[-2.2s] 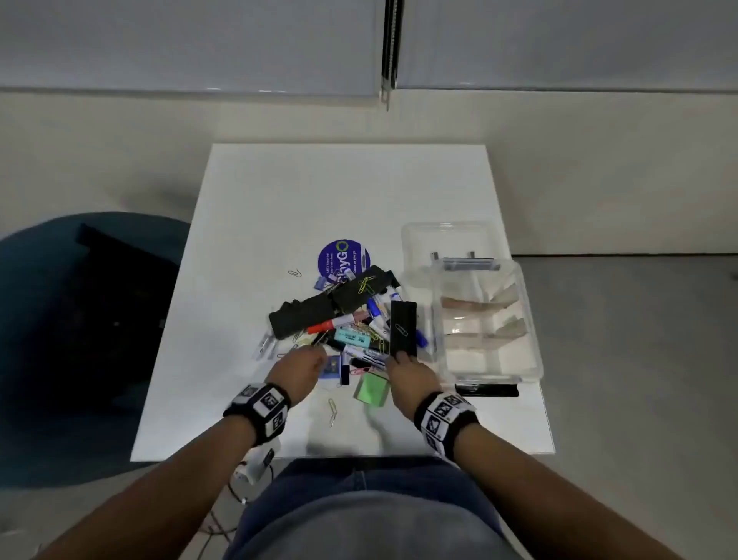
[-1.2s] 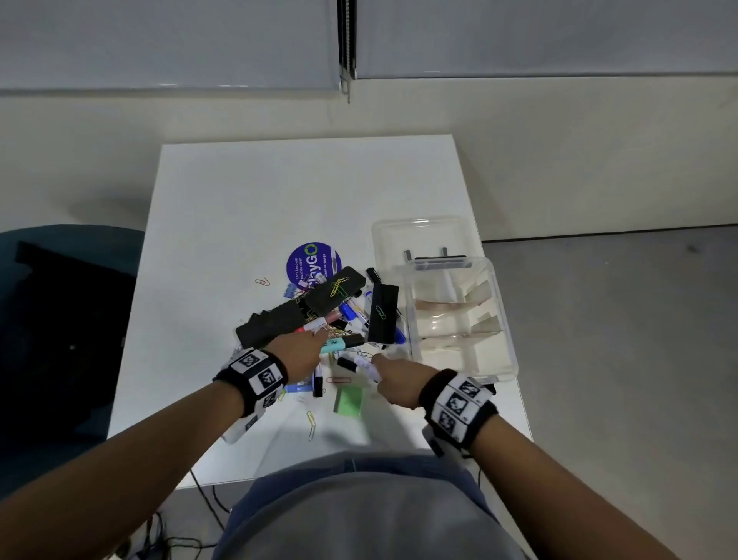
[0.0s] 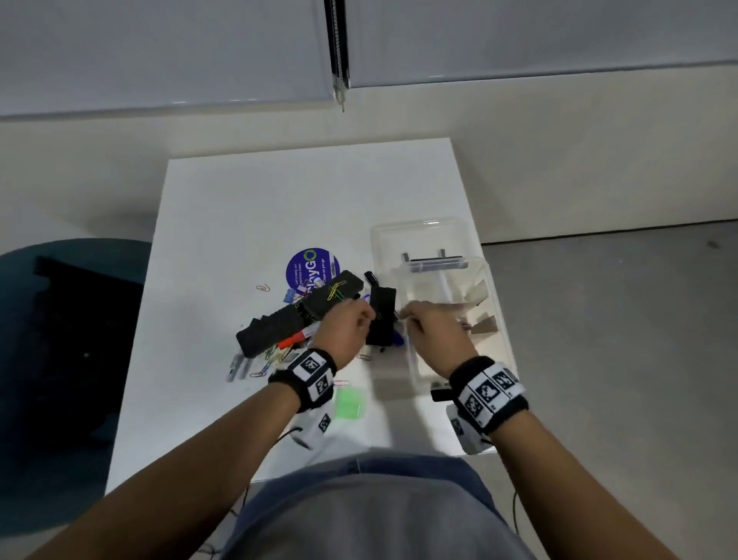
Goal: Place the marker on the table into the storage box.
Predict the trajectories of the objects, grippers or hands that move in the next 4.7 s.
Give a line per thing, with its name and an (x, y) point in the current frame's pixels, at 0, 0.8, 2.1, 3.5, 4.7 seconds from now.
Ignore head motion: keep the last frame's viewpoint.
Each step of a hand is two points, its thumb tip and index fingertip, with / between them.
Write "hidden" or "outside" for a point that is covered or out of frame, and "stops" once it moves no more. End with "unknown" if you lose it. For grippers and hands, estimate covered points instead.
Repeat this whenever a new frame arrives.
teal highlighter: (428, 322) (440, 336) hidden hidden hidden
red marker: (297, 337) (307, 320) (408, 316) (439, 323) (439, 323)
black whiteboard eraser: (331, 294) (331, 294) (331, 294) (317, 253) (309, 265)
left hand: (364, 321)/(372, 320) (306, 347)/(303, 331) (407, 330)/(404, 312) (307, 278)/(304, 254) (308, 307)/(309, 293)
right hand: (413, 322)/(401, 320) (348, 336)/(358, 322) (447, 319)/(435, 314) (485, 310)/(495, 273) (367, 312)/(382, 299)

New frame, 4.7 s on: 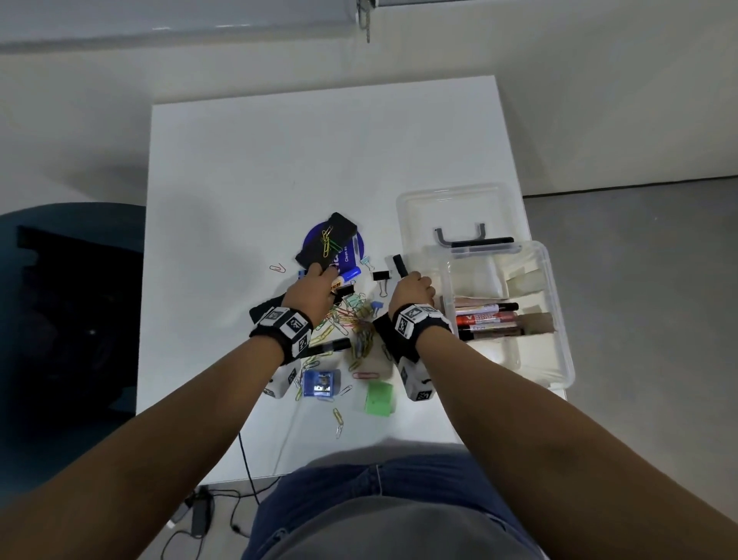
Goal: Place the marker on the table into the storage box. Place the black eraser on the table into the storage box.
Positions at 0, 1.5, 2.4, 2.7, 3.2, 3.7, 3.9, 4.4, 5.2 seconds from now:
marker with blue cap: (344, 277) (511, 329) hidden hidden hidden hidden hidden hidden hidden
pair of black-capped markers: (258, 358) (258, 358) hidden hidden (240, 314) (406, 297) (453, 310) (489, 312) (493, 315)
black marker: hidden hidden hidden hidden (366, 294) (484, 307) (488, 323) hidden hidden
black whiteboard eraser: (265, 309) (265, 309) (265, 309) (265, 309) (265, 309) (265, 309) (265, 309) (265, 309) (303, 309)
left hand: (331, 294)/(331, 277) (492, 332)/(497, 304) (270, 357)/(251, 338) (265, 353)/(255, 344) (234, 338)/(226, 328) (399, 319)/(388, 306) (444, 328)/(435, 317) (495, 328)/(488, 298) (302, 319)/(292, 295)
right hand: (398, 299)/(413, 284) (544, 286)/(522, 272) (328, 301)/(314, 279) (337, 298)/(329, 278) (379, 302)/(384, 291) (517, 309)/(496, 304) (521, 330)/(495, 323) (535, 298)/(515, 279) (390, 362)/(407, 329)

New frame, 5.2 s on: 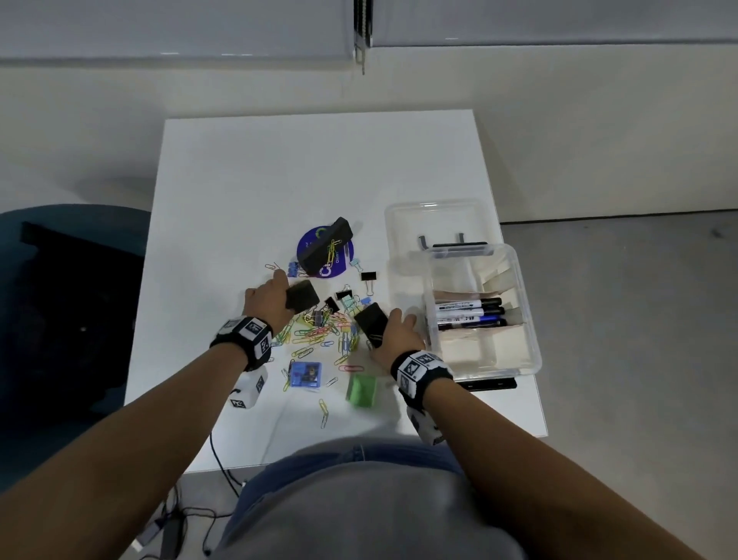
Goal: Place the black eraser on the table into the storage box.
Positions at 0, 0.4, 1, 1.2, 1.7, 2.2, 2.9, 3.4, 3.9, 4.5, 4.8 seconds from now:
black whiteboard eraser: (295, 298) (307, 305) (304, 312) (311, 314) (414, 310) (467, 331) (470, 352) (459, 357) (466, 357) (475, 358) (475, 358)
black whiteboard eraser: (374, 324) (343, 305) (331, 300) (343, 303) (491, 343) (464, 371) (482, 376) stops
black whiteboard eraser: (325, 246) (325, 246) (325, 246) (325, 246) (325, 246) (325, 246) (325, 246) (325, 246) (332, 239) (333, 308) (332, 296)
left hand: (294, 311)/(285, 288) (310, 289)/(320, 289) (321, 285)/(311, 292) (331, 285)/(324, 292) (417, 308)/(411, 274) (453, 339)/(473, 311) (443, 299)/(427, 277) (428, 287)/(408, 277) (320, 261)/(312, 247) (326, 305)/(333, 298) (312, 302)/(316, 291)
right hand: (375, 353)/(391, 323) (350, 331)/(347, 304) (354, 337)/(350, 333) (352, 311)/(362, 290) (508, 348)/(486, 327) (473, 361)/(468, 363) (508, 355)/(491, 345) (488, 351)/(480, 349) (389, 307)/(383, 309) (354, 306)/(348, 295) (362, 326)/(355, 315)

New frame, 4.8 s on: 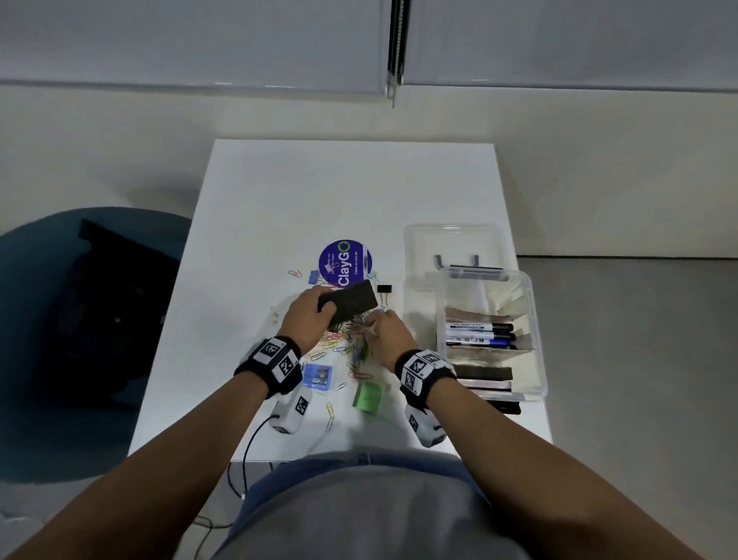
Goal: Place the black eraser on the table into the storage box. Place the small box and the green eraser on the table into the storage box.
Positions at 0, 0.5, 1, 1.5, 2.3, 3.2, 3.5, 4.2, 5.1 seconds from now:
black whiteboard eraser: (348, 301) (405, 294) (474, 362) (464, 363) (482, 365) hidden hidden hidden hidden
small blue box: (316, 376) (316, 376) (316, 376) (316, 376) (316, 376) (410, 328) (464, 355) (461, 374) (458, 366)
green eraser: (369, 397) (369, 397) (369, 397) (369, 397) (368, 400) (459, 340) (499, 367) (485, 375) (480, 359)
left hand: (329, 304)/(334, 295) (362, 274)/(371, 295) (452, 332)/(438, 334) (452, 332)/(439, 335) (328, 349)/(329, 347) (426, 337)/(416, 328) (469, 349)/(466, 338) (464, 349)/(462, 340) (328, 323)/(331, 318)
right hand: (375, 332)/(368, 322) (411, 309)/(417, 299) (499, 382)/(484, 365) (486, 364)/(475, 356) (378, 383)/(367, 356) (451, 333)/(459, 324) (494, 362)/(501, 348) (499, 364)/(499, 367) (354, 315)/(370, 302)

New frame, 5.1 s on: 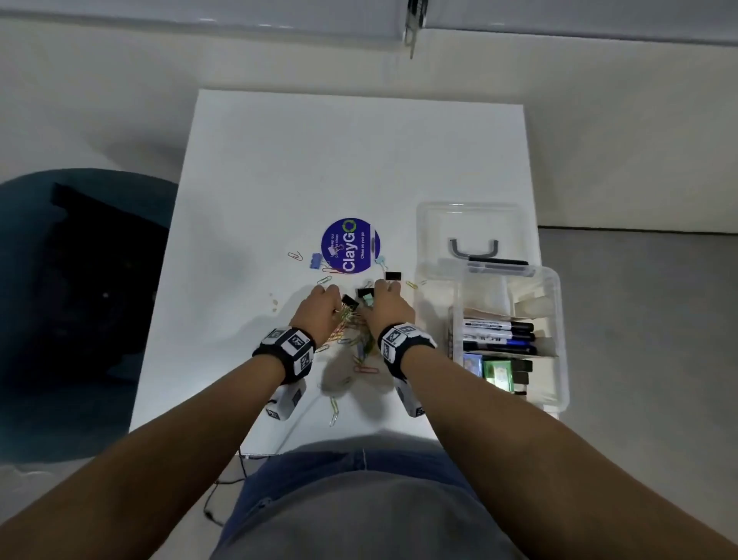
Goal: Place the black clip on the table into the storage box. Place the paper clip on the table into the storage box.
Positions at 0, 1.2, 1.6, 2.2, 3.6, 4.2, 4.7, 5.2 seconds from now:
black binder clip: (349, 303) (345, 303) (336, 288) hidden hidden hidden hidden hidden
black binder clip: (364, 292) (364, 292) (364, 292) (364, 292) (314, 262) hidden hidden hidden
mint green binder clip: (368, 299) (389, 312) hidden hidden hidden hidden hidden hidden
blue binder clip: (316, 261) (316, 261) (316, 261) (316, 261) hidden (315, 263) (449, 276) hidden
left hand: (332, 315)/(335, 309) (336, 308)/(350, 296) (337, 296)/(334, 288) (488, 293)/(493, 270) (320, 272)/(328, 269) (318, 268)/(309, 256) (450, 286)/(458, 269) (471, 291)/(485, 261)
right hand: (360, 307)/(377, 292) (385, 297)/(382, 297) (411, 281)/(409, 292) (514, 280)/(505, 269) (398, 261)/(398, 257) (368, 269)/(380, 267) (476, 272)/(468, 264) (505, 288)/(498, 265)

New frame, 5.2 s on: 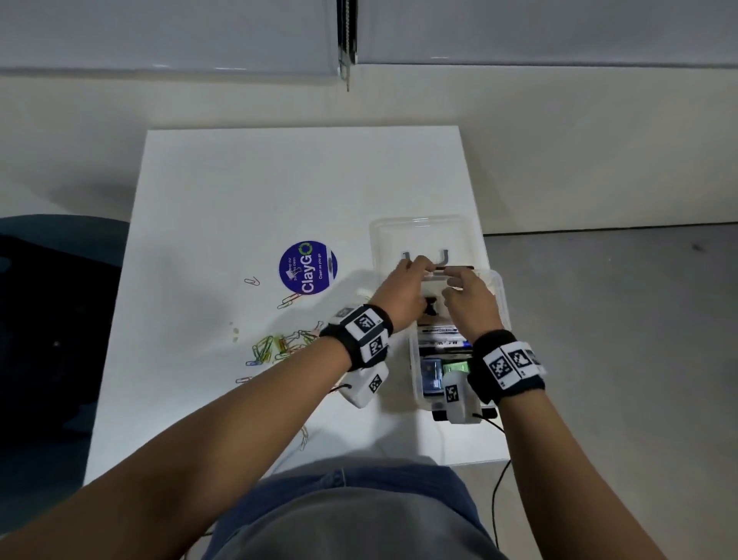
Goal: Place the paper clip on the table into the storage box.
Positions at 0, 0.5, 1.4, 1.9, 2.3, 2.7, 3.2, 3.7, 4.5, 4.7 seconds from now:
bunch of colored paper clips: (283, 345) (283, 345) (283, 345) (283, 345) (283, 345) (283, 345) (296, 367) hidden hidden hidden
left hand: (420, 299)/(430, 270) (296, 286)/(304, 256) (301, 315)/(301, 313) (310, 324)/(299, 322) (280, 330)/(273, 329) (286, 340)/(289, 344) (296, 354)/(294, 362) (393, 297)/(400, 303) (283, 330)/(297, 315) (268, 355)/(274, 332)
right hand: (450, 292)/(443, 272) (344, 318)/(341, 306) (317, 332)/(327, 331) (329, 343)/(334, 329) (335, 350)/(336, 331) (347, 340)/(350, 325) (331, 352)/(339, 347) (422, 300)/(421, 291) (349, 332)/(346, 319) (354, 378)/(358, 357)

